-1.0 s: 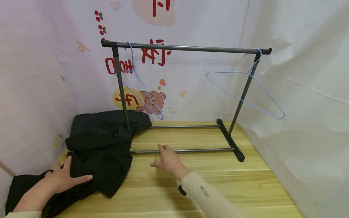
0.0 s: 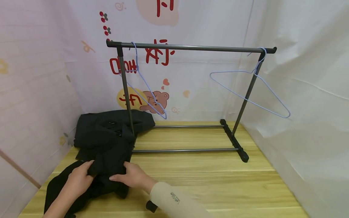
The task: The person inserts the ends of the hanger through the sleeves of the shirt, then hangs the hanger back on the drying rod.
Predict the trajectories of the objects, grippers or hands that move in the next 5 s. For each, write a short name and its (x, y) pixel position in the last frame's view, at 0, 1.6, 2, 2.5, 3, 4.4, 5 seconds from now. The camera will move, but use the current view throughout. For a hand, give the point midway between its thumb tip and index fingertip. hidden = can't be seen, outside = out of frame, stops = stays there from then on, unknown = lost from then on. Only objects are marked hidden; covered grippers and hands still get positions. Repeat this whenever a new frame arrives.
black button-up shirt: (98, 174) (172, 153) (176, 147) (176, 148) (182, 144) (177, 152) (177, 158)
right hand: (115, 172) (200, 148) (194, 146) (193, 143) (200, 131) (188, 143) (189, 156)

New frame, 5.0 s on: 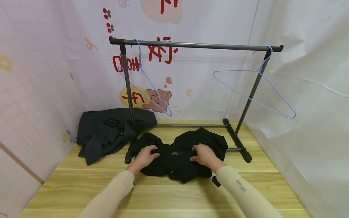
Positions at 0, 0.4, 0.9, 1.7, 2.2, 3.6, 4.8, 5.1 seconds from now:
light blue wire hanger: (256, 86) (256, 86) (256, 86) (256, 86) (256, 86) (249, 76) (220, 116) (216, 127)
right hand: (192, 156) (192, 154) (211, 126) (281, 81) (275, 79) (267, 76) (237, 111) (232, 120)

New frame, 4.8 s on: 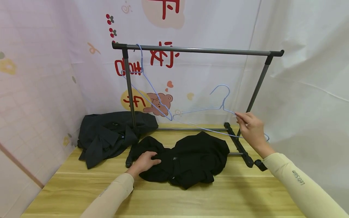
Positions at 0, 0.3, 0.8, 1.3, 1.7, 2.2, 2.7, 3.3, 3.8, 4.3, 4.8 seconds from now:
black button-up shirt: (183, 160) (182, 160) (182, 159) (179, 159) (179, 160) (180, 160) (181, 160) (184, 156) (185, 150) (186, 146) (186, 141)
light blue wire hanger: (221, 119) (217, 131) (216, 140) (198, 148) (192, 150) (180, 151) (178, 149) (195, 142) (205, 137) (213, 131) (220, 128)
left hand: (159, 158) (158, 154) (158, 145) (165, 143) (165, 150) (172, 146) (177, 145) (156, 150) (144, 145) (134, 148) (105, 143)
right hand: (238, 115) (233, 124) (231, 133) (211, 142) (205, 142) (193, 144) (181, 148) (200, 145) (210, 138) (217, 133) (224, 129)

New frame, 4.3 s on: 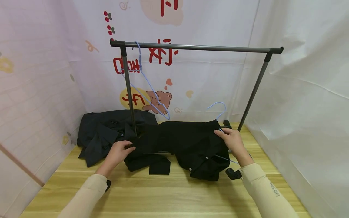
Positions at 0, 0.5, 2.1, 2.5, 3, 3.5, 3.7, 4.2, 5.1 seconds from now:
black button-up shirt: (185, 144) (186, 140) (186, 143) (186, 144) (185, 144) (183, 145) (182, 146) (182, 149) (182, 153)
light blue wire hanger: (213, 130) (219, 126) (216, 130) (214, 130) (213, 131) (212, 132) (209, 133) (203, 134) (190, 134)
left hand: (133, 147) (104, 142) (94, 161) unknown
right hand: (216, 131) (224, 127) (221, 130) (219, 131) (218, 132) (216, 133) (213, 133) (207, 134) (204, 137)

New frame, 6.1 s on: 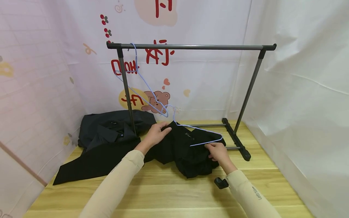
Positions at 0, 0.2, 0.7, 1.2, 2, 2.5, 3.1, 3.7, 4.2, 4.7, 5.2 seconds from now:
black button-up shirt: (179, 149) (178, 148) (175, 149) (175, 150) (176, 150) (178, 156) (180, 157) (191, 143) (183, 148) (180, 145) (177, 142)
light blue wire hanger: (177, 132) (175, 132) (171, 134) (165, 137) (166, 134) (171, 139) (174, 141) (202, 120) (188, 128) (170, 125) (159, 123)
left hand: (171, 127) (170, 130) (165, 133) (159, 136) (166, 133) (171, 137) (175, 140) (149, 136) (157, 127) (161, 127) (151, 127)
right hand: (206, 146) (209, 142) (212, 138) (212, 136) (209, 132) unknown

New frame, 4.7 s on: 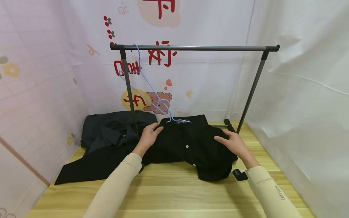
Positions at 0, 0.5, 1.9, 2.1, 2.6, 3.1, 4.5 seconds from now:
black button-up shirt: (183, 145) (179, 143) (183, 153) (185, 153) (185, 154) (184, 154) (203, 140)
light blue wire hanger: (173, 126) (162, 124) (179, 135) (180, 137) (187, 135) (183, 135) (218, 113)
left hand: (163, 128) (153, 128) (171, 135) (175, 136) (170, 132) (168, 132) (129, 140)
right hand: (217, 136) (236, 132) (206, 140) (204, 140) (207, 139) (211, 141) (241, 127)

